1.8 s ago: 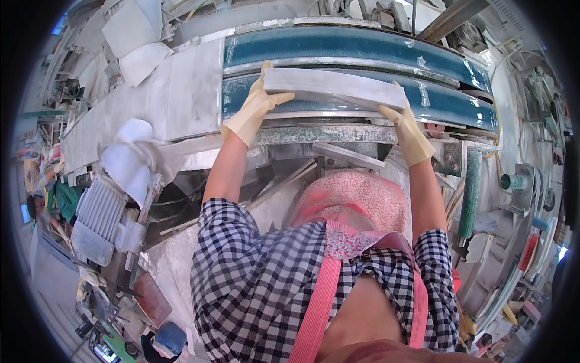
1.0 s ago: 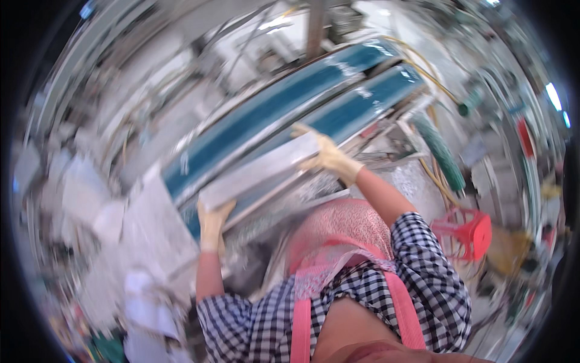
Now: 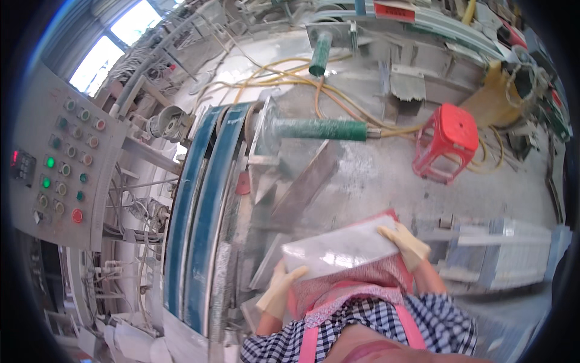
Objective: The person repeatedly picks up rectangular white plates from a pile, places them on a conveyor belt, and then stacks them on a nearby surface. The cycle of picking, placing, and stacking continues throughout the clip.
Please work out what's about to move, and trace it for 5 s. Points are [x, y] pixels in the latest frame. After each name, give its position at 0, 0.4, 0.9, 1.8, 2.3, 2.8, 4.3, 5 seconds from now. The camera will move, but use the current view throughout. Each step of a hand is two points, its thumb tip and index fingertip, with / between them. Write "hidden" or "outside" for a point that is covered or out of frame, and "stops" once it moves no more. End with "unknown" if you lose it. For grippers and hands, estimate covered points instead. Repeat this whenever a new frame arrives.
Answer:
bunch of white marble tiles: [342, 249] [465, 237] [508, 253] [548, 235] [560, 236] hidden [560, 238] [559, 241]
left hand: [304, 267]/[298, 255] [453, 221]/[441, 209] [510, 217]/[504, 214] [558, 205]/[551, 211] [558, 210]/[554, 213] [563, 216]/[565, 213] [561, 208]/[558, 213] [560, 211]/[558, 218]
right hand: [380, 231]/[377, 227] [494, 259]/[488, 259] [510, 294]/[501, 295] [543, 273]/[530, 287] unknown

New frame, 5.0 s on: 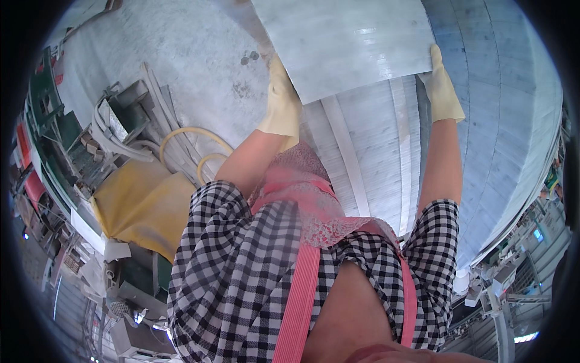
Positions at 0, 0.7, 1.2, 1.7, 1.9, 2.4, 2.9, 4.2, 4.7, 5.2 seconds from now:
left hand: [279, 54]/[295, 50] [287, 68]/[281, 57] [231, 100]/[227, 101] [335, 108]/[327, 113] [365, 136]/[353, 138] [390, 131]/[404, 115] [365, 102]/[382, 90] [342, 130]/[328, 123] [377, 140]/[360, 134] [469, 158]/[463, 148]
right hand: [435, 45]/[422, 48] [433, 51]/[425, 48] [420, 207]/[418, 199] [355, 215]/[353, 211] [356, 207]/[355, 204] [347, 217]/[346, 214] [356, 223]/[352, 220] [364, 245]/[357, 241] [412, 224]/[407, 220] [423, 248]/[416, 243]

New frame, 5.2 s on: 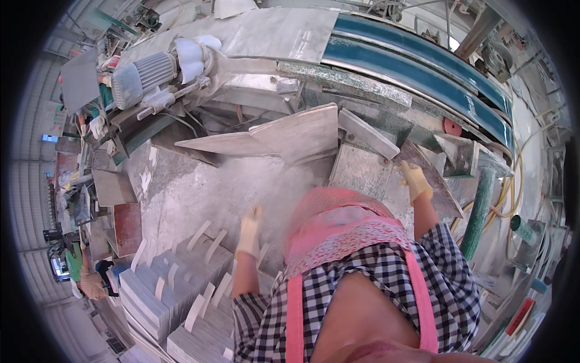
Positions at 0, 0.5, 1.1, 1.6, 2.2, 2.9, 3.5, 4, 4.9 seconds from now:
bunch of white marble tiles: [317, 36] [317, 36] [318, 27] [338, 39] [333, 21] [451, 113] [463, 128] [470, 141] [455, 96]
left hand: [262, 206]/[262, 209] [291, 53]/[288, 48] [298, 39]/[291, 32] [298, 40]/[297, 38] [295, 37]/[296, 33] [390, 48]/[397, 46] [463, 92]/[465, 81] [475, 86]/[473, 97] [400, 69]/[400, 76]
right hand: [403, 161]/[398, 170] [431, 104]/[423, 112] [347, 31]/[359, 34] [348, 24]/[356, 31] [334, 11]/[336, 20] [459, 129]/[457, 121] [465, 155]/[464, 145] [472, 163]/[471, 154] [448, 83]/[442, 95]

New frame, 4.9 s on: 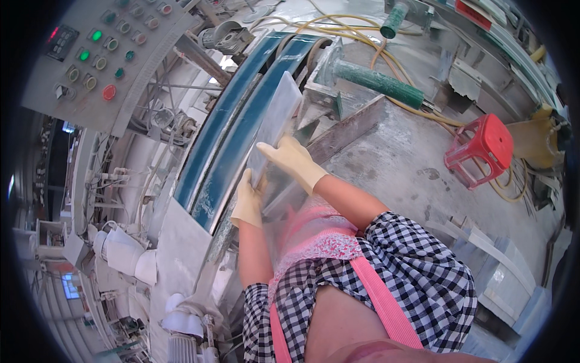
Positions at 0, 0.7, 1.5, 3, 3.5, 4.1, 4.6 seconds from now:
bunch of white marble tiles: [274, 125] [258, 119] [230, 142] [168, 211] stops
left hand: [246, 168]/[253, 167] [242, 174]/[243, 166] [192, 204]/[184, 211] [169, 219]/[163, 221] [168, 229]/[164, 231] [166, 234]/[158, 236] [164, 245]/[163, 247]
right hand: [259, 145]/[272, 145] [248, 133]/[252, 122] [241, 152]/[243, 142] [174, 215]/[170, 202] [176, 209]/[172, 200] [176, 208]/[170, 195] [174, 208]/[168, 194]

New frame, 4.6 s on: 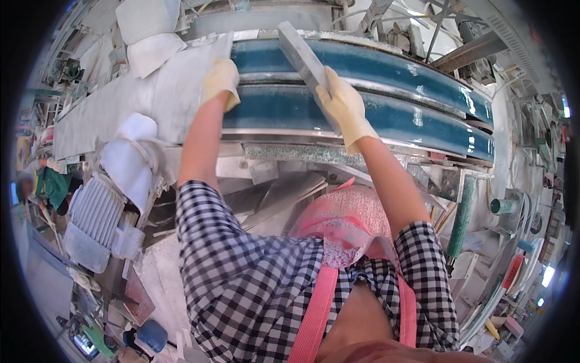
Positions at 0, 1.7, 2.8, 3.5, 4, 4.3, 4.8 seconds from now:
bunch of white marble tiles: [310, 71] [309, 77] [340, 105] [325, 105] [330, 104] [332, 96] [378, 186]
left hand: [227, 70]/[220, 67] [287, 71]/[293, 68] [282, 112]/[278, 74] [273, 114]/[268, 87] [276, 116]/[254, 85] [273, 112]/[271, 83] [359, 147]/[360, 133]
right hand: [319, 87]/[327, 67] [321, 85]/[340, 63] [389, 119]/[408, 80] [367, 125]/[388, 96] [372, 132]/[388, 104] [370, 130]/[378, 111] [394, 222]/[386, 219]

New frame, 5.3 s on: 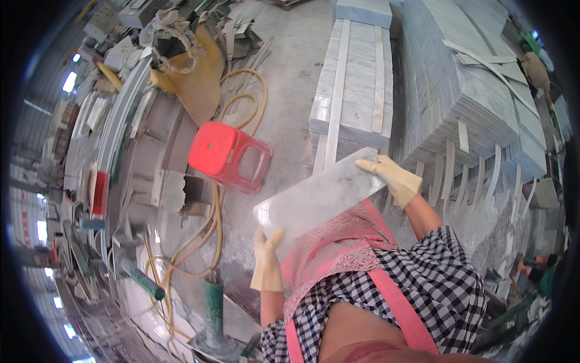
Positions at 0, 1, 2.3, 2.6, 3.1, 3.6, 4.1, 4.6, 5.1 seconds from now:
bunch of white marble tiles: [319, 194] [327, 77] [361, 20] [365, 22] [357, 16] [359, 19] [360, 17] hidden hidden
left hand: [282, 229]/[273, 216] [289, 61]/[291, 65] [335, 24]/[333, 19] [345, 23]/[338, 24] [332, 8]/[333, 18] [333, 18]/[335, 14] [330, 9]/[333, 19] [302, 46]/[302, 53] [309, 57]/[309, 61]
right hand: [360, 163]/[356, 169] [378, 84]/[377, 95] [388, 14]/[385, 18] [386, 22]/[394, 22] [384, 8]/[390, 19] [390, 9]/[394, 21] [389, 6]/[394, 19] [390, 33]/[400, 40] [394, 105]/[392, 115]

